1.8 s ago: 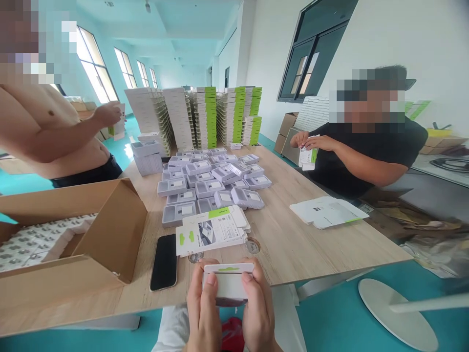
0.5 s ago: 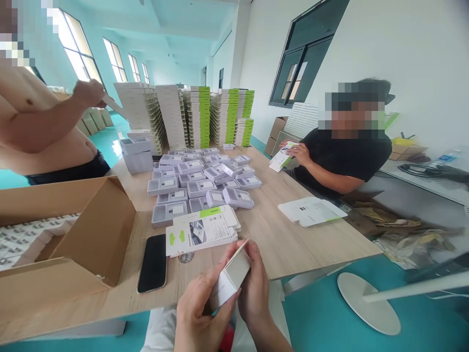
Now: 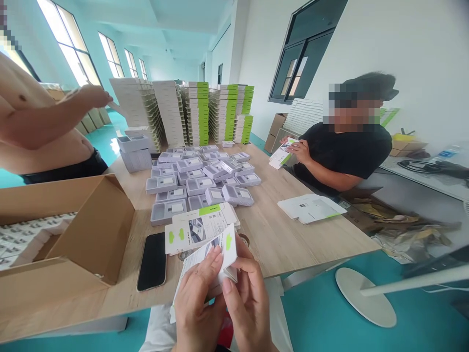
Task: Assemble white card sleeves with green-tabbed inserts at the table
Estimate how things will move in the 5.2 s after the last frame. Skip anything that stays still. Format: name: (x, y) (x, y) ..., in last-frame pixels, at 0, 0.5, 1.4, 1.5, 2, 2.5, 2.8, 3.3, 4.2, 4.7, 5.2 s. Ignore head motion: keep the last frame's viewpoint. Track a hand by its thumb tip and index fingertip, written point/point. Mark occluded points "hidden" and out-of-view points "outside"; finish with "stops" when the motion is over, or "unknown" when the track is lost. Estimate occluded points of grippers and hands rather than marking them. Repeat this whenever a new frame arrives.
white card sleeve with green tab: (209, 267) (214, 268) (221, 286) (221, 288) (223, 294) (222, 281) (221, 282) (218, 285) (210, 258) (217, 264) (221, 260)
left hand: (219, 275)/(222, 257) (217, 277)/(220, 257) (206, 269)/(196, 245) (206, 269)/(198, 247) (203, 274)/(198, 253) (190, 275)/(204, 260) (203, 306)/(210, 270) (189, 256)/(201, 246) (215, 259)/(209, 254) (203, 263)/(210, 258) (215, 265)/(216, 257)
right hand: (227, 275)/(224, 265) (226, 273)/(219, 268) (249, 250)/(242, 231) (249, 253)/(243, 234) (247, 273)/(241, 264) (237, 283)/(243, 255) (224, 289)/(206, 276) (228, 271)/(233, 240) (227, 263)/(217, 256) (244, 258)/(233, 250) (239, 257)/(230, 250)

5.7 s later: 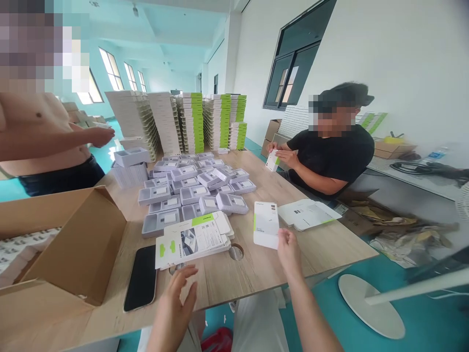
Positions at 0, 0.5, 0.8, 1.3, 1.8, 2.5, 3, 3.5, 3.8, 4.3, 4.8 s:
white card sleeve with green tab: (192, 240) (204, 240) (214, 269) (213, 309) (185, 298) (167, 268) hidden (131, 308) hidden (176, 303) (167, 297)
left hand: (193, 278)/(197, 270) (183, 261)/(189, 251) (172, 290)/(186, 282) (191, 288)/(192, 279) (188, 291)/(194, 275) (183, 291)/(185, 251) (160, 296)/(196, 259) (179, 282)/(188, 259) (204, 288)/(206, 268) (192, 271)/(205, 266) (186, 266)/(189, 260)
right hand: (279, 225)/(281, 227) (272, 250)/(268, 248) (232, 264)/(239, 246) (253, 249)/(248, 230) (238, 259)/(237, 249) (225, 268)/(218, 261) unknown

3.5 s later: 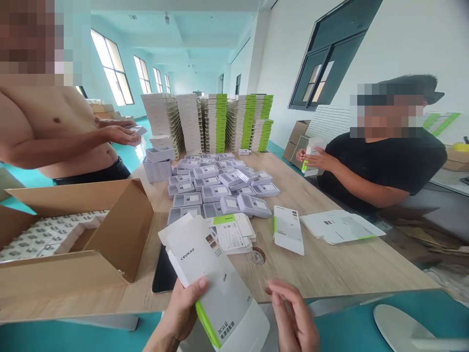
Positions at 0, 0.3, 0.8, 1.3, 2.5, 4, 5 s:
white card sleeve with green tab: (213, 286) (227, 290) (233, 289) (227, 287) (236, 313) (244, 331) (243, 320)
left hand: (207, 276)/(211, 255) (229, 286)/(229, 268) (218, 267)/(227, 265) (211, 262)/(211, 257) (228, 304)/(214, 269) (237, 329)/(217, 302) (230, 326)/(230, 322)
right hand: (274, 295)/(261, 290) (243, 262)/(226, 260) (246, 265)/(233, 256) (235, 281)/(230, 265) (255, 292)/(263, 250) (250, 288)/(227, 281) (255, 330)/(233, 264)

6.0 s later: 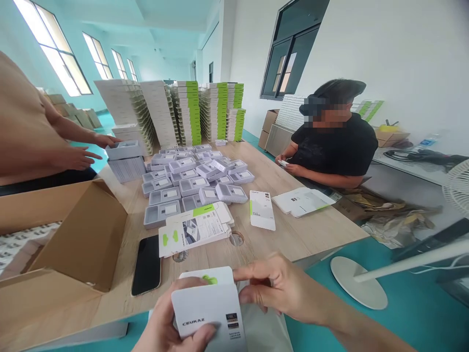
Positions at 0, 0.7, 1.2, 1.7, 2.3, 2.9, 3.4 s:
white card sleeve with green tab: (211, 315) (219, 319) (222, 315) (221, 310) (220, 305) (216, 317) (208, 322)
left hand: (211, 324)/(204, 287) (212, 299)/(215, 293) (213, 316)/(223, 298) (195, 324)/(184, 293) (198, 332)/(201, 297) (198, 303)/(202, 304) (186, 287)/(199, 288)
right hand: (233, 299)/(228, 305) (240, 322)/(239, 289) (233, 295)/(230, 305) (230, 326)/(223, 296) (227, 312)/(226, 292) (229, 313)/(222, 293) (223, 308)/(218, 319)

